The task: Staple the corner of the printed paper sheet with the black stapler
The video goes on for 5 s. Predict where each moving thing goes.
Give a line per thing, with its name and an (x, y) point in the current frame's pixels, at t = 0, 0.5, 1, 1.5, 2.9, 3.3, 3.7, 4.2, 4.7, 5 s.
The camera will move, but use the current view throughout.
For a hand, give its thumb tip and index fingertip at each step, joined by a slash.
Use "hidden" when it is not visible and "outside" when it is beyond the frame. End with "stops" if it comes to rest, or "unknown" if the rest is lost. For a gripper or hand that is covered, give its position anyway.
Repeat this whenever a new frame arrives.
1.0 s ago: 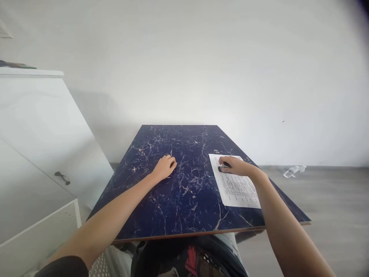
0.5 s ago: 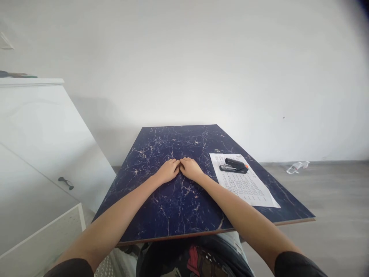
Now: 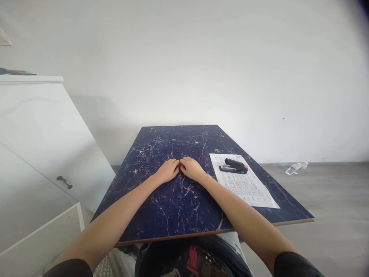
printed paper sheet: (241, 181) (241, 181) (241, 181) (216, 177) (157, 182) (156, 182) (156, 182) (168, 179) (189, 178) (189, 178)
black stapler: (234, 166) (234, 166) (234, 166) (214, 163) (154, 167) (153, 167) (153, 166) (166, 163) (187, 164) (192, 160)
left hand: (178, 167)/(178, 169) (178, 166)/(179, 168) (186, 173)/(186, 175) (232, 271)/(229, 268) unknown
right hand: (181, 165)/(182, 167) (236, 150)/(231, 151) (221, 154)/(216, 151) (206, 153)/(202, 152) (151, 155)/(145, 149) (154, 148)/(154, 150) (152, 171)/(154, 166) (168, 168)/(171, 166) (189, 168)/(189, 165) (195, 162)/(193, 158)

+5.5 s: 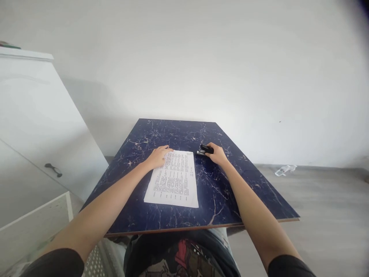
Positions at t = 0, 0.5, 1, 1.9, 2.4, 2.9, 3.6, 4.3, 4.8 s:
printed paper sheet: (174, 178) (175, 180) (179, 181) (185, 185) (187, 186) (189, 186) stops
black stapler: (206, 151) (204, 153) (204, 153) (201, 153) (198, 153) (196, 153) (200, 152) (197, 151) (208, 149)
left hand: (164, 159)/(173, 152) (167, 160)/(177, 153) (169, 161)/(177, 155) (172, 162)/(179, 157) (172, 163)/(179, 158) (174, 163)/(179, 158) stops
right hand: (208, 154)/(207, 149) (205, 155)/(203, 150) (204, 156)/(201, 151) (198, 156)/(196, 150) (200, 156)/(191, 146) (196, 158)/(190, 148) (190, 159)/(188, 151) (194, 154)/(193, 144) (210, 148)/(209, 145)

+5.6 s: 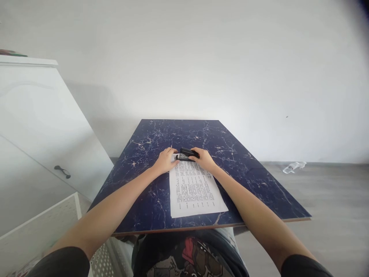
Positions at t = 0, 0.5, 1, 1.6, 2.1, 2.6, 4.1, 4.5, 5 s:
left hand: (178, 160)/(178, 154) (177, 160)/(179, 158) (176, 159)/(179, 158) (173, 160)/(178, 158) (175, 160)/(175, 159) (171, 159)/(171, 157) (162, 147)/(162, 148) (165, 146)/(163, 144) (184, 156)/(185, 151)
right hand: (190, 157)/(189, 153) (199, 154)/(195, 152) (197, 155)/(191, 153) (196, 154)/(193, 151) (196, 152)/(193, 151) (192, 160)/(193, 156) (194, 151)/(193, 146) (194, 153)/(196, 151) (191, 158)/(193, 155)

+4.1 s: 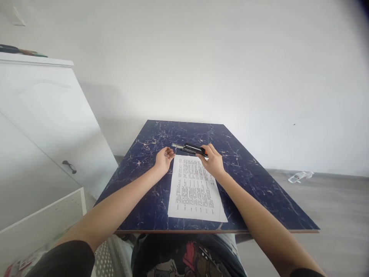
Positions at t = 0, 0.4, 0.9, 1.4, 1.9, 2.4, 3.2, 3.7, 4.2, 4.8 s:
black stapler: (194, 150) (194, 153) (194, 159) (187, 159) (192, 159) stops
small strip of staples: hidden hidden hidden hidden hidden hidden (159, 143) (170, 145) (170, 144) (177, 154)
small strip of staples: hidden hidden hidden hidden (208, 147) (225, 153) (225, 152) (224, 153) (228, 151) (228, 151)
left hand: (167, 148)/(168, 149) (171, 147)/(169, 145) (190, 158)/(191, 154) (196, 166)/(194, 157) (176, 146)/(174, 145) (153, 147)/(155, 143) (159, 145)/(160, 143) (171, 146)/(170, 144) (171, 145)/(171, 143) (177, 156)/(179, 156)
right hand: (199, 154)/(199, 149) (199, 156)/(201, 154) (196, 161)/(198, 158) (189, 169)/(184, 163) (208, 151)/(207, 150) (225, 152)/(228, 154) (227, 153)/(225, 151) (227, 153)/(223, 153) (210, 153)/(206, 153) (211, 156)/(203, 157)

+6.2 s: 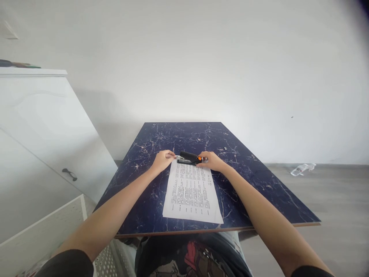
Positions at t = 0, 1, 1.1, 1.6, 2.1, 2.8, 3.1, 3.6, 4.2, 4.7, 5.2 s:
printed paper sheet: (191, 189) (191, 189) (191, 189) (201, 188) (223, 185) (246, 187) (245, 187) (245, 187) (245, 187) (245, 187) (237, 181)
black stapler: (190, 158) (190, 158) (190, 158) (192, 158) (214, 156) (234, 158) (234, 158) (234, 158) (234, 158) (234, 158) (228, 154)
right hand: (197, 165)/(198, 161) (197, 165)/(199, 163) (197, 165)/(198, 162) (197, 163)/(196, 158) (219, 161)/(218, 157) (240, 165)/(236, 157) (210, 154)/(213, 155) (181, 160)/(181, 162) (188, 156)/(189, 156) (236, 162)/(233, 148) (227, 157)/(224, 146)

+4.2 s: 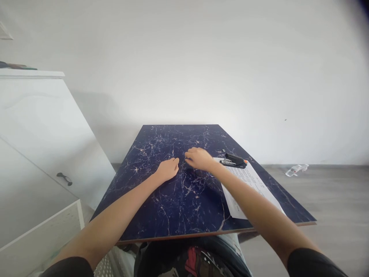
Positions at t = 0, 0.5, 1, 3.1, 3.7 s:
printed paper sheet: (248, 188) (248, 188) (238, 184) (152, 180) (156, 183)
black stapler: (234, 161) (233, 161) (227, 157) (153, 153) (156, 156)
left hand: (177, 165)/(178, 166) (177, 165)/(178, 166) (177, 165)/(178, 166) (228, 259)/(222, 243) (222, 269)/(218, 268)
right hand: (188, 159)/(189, 159) (235, 164)/(232, 150) (226, 160)/(223, 149) (151, 158)/(152, 149) (164, 147)/(168, 151)

